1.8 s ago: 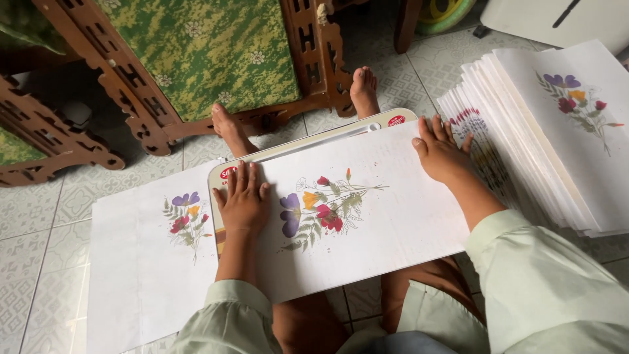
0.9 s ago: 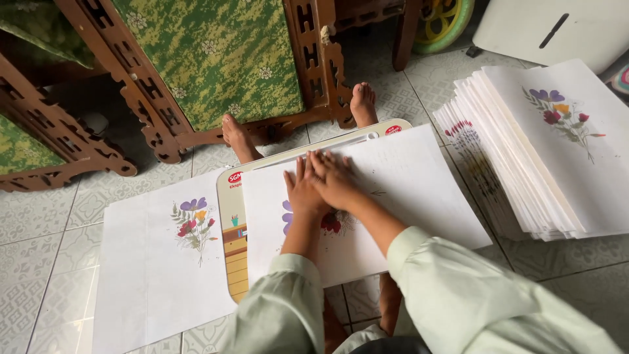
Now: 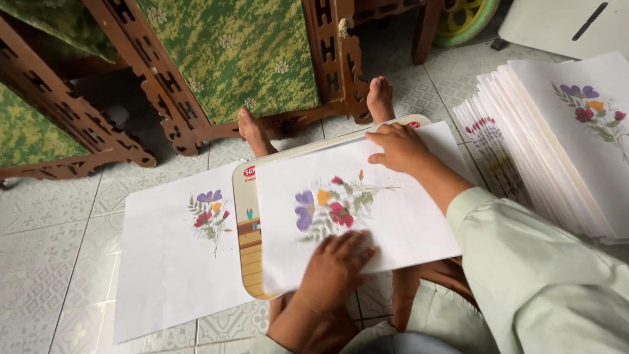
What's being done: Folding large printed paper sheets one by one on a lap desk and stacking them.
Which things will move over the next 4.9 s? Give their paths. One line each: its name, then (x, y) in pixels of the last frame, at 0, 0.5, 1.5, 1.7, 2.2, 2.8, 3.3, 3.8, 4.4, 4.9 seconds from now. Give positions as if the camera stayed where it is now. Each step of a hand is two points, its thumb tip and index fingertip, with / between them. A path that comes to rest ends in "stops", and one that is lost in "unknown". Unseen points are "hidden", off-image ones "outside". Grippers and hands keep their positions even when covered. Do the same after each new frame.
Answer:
folded white sheet with flower print: (360, 205) (343, 195) (404, 156) (505, 128) (606, 138) outside stops
large white sheet with flower print: (185, 246) (185, 246) (185, 246) (185, 246) (185, 246) (185, 246) (185, 246) (152, 254) (149, 249) (63, 270)
left hand: (366, 278)/(374, 245) (282, 207)/(279, 198) (340, 167)/(326, 157) (432, 146)/(408, 132) (538, 174)/(533, 139) (394, 139)/(390, 112) (162, 294)/(146, 297) (147, 307)/(126, 317) (122, 312)/(119, 311) outside
right hand: (372, 160)/(368, 134) (388, 171)/(402, 155) (459, 148)/(460, 137) (571, 129)/(579, 113) (610, 146)/outside (486, 134)/(492, 110) (196, 293)/(192, 262) (241, 270)/(258, 240) (243, 268)/(258, 243) (223, 278)/(241, 256)

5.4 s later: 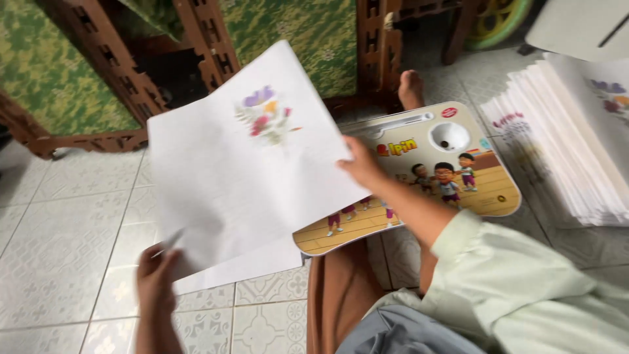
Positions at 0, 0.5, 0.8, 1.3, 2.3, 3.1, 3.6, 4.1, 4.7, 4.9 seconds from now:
large white sheet with flower print: (251, 167) (391, 168) (400, 166) (386, 165) (376, 136) (378, 146) (380, 142) (379, 140) (376, 150) (380, 150)
left hand: (172, 255)/(164, 247) (350, 226)/(346, 222) (358, 202)/(352, 187) (314, 183)/(293, 173) (275, 179)/(271, 179) (279, 179)/(274, 179) (283, 180)/(268, 174) (280, 176)/(266, 174) (269, 178)/(272, 181) (269, 176)/(272, 179)
right hand: (341, 165)/(342, 138) (432, 161)/(436, 142) (412, 188)/(419, 163) (438, 147)/(461, 130) (449, 148)/(465, 136) (450, 149)/(459, 136) (472, 139)/(471, 140) (486, 136)/(483, 139) (462, 149)/(472, 124) (468, 152)/(476, 124)

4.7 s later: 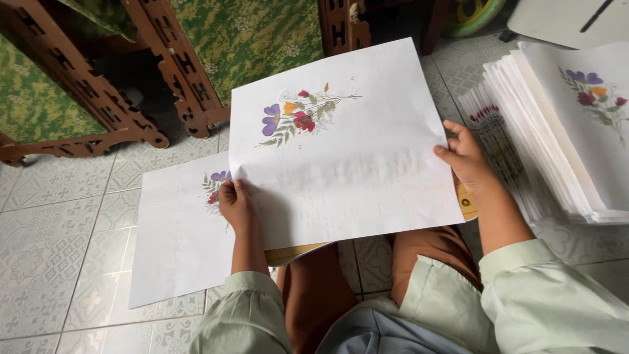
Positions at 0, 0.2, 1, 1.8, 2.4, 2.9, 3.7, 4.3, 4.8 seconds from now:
large white sheet with flower print: (339, 152) (342, 152) (338, 133) (343, 125) (343, 131) (341, 135) stops
left hand: (235, 180)/(239, 183) (236, 179)/(239, 181) (249, 181)/(246, 177) (252, 177)/(250, 179) (250, 178)/(248, 186) (260, 191)/(255, 200) (261, 198)/(257, 206) stops
right hand: (435, 149)/(447, 122) (441, 152)/(451, 122) (455, 112)/(457, 123) (450, 119)/(453, 127) (443, 140)/(449, 151) (442, 157)/(456, 167) (447, 168)/(464, 179) (449, 174)/(467, 183) (448, 175)/(464, 183)

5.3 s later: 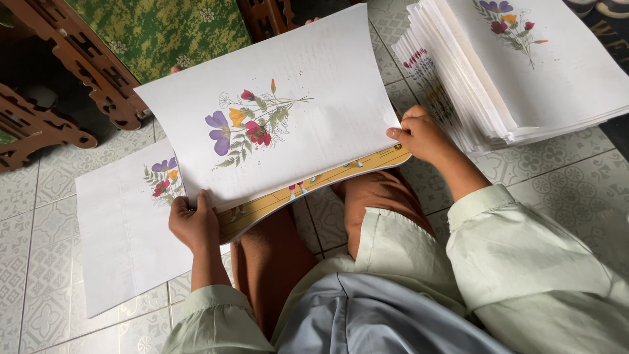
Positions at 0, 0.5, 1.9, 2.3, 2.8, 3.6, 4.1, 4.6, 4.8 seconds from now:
left hand: (199, 193)/(198, 202) (200, 194)/(199, 204) (203, 196)/(201, 210) (208, 197)/(202, 210) (193, 194)/(196, 203) (201, 192)/(194, 202) (212, 201)/(198, 203) (218, 208)/(201, 207) (219, 209)/(200, 208)
right hand: (389, 135)/(409, 140) (388, 138)/(408, 141) (391, 139)/(409, 143) (374, 137)/(360, 121) (320, 156)/(314, 134) (319, 159)/(315, 135) (320, 161)/(318, 135) stops

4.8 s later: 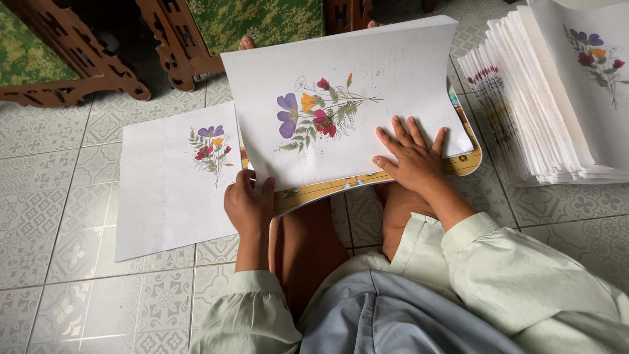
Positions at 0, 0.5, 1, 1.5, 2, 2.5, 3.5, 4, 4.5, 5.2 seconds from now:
large white sheet with flower print: (342, 106) (343, 108) (344, 107) (349, 113) (345, 111) (349, 108) (345, 148) (338, 156) (331, 148) (337, 150)
left hand: (271, 183)/(253, 177) (273, 188)/(255, 180) (349, 171)/(341, 143) (353, 174)/(343, 144) (288, 181)/(268, 156) (281, 166)/(272, 146) (337, 130)/(322, 112) (319, 126)/(324, 116) (323, 134)/(321, 133) (336, 141)/(325, 143)
right hand: (378, 160)/(378, 131) (377, 160)/(377, 132) (377, 162)/(379, 132) (362, 166)/(367, 139) (438, 161)/(451, 136) (444, 178)/(445, 148) (433, 168)/(401, 171) (336, 137)/(353, 101) (334, 136)/(342, 113) (341, 145)/(351, 116)

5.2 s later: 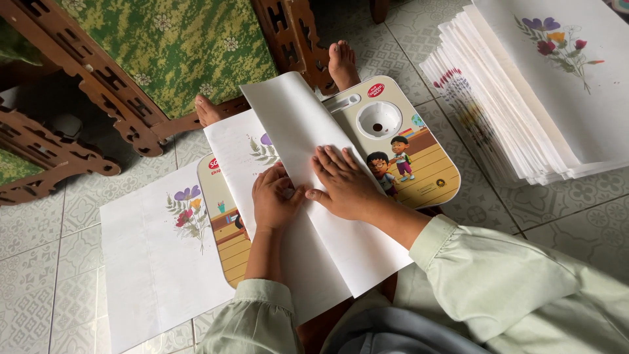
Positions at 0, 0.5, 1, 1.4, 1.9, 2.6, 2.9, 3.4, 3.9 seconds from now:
left hand: (305, 187)/(295, 190) (304, 185)/(298, 191) (299, 178)/(298, 190) (293, 176)/(295, 181) (301, 196)/(298, 177) (313, 189)/(303, 180) (335, 181)/(315, 151) (349, 182)/(324, 152) (350, 177)/(320, 151)
right hand: (308, 193)/(314, 160) (327, 196)/(333, 156) (311, 149)/(324, 121) (374, 230)/(379, 191) (344, 206)/(349, 175) (340, 207)/(335, 181) (387, 256)/(369, 233) (398, 203)/(387, 198) (418, 223)/(411, 200)

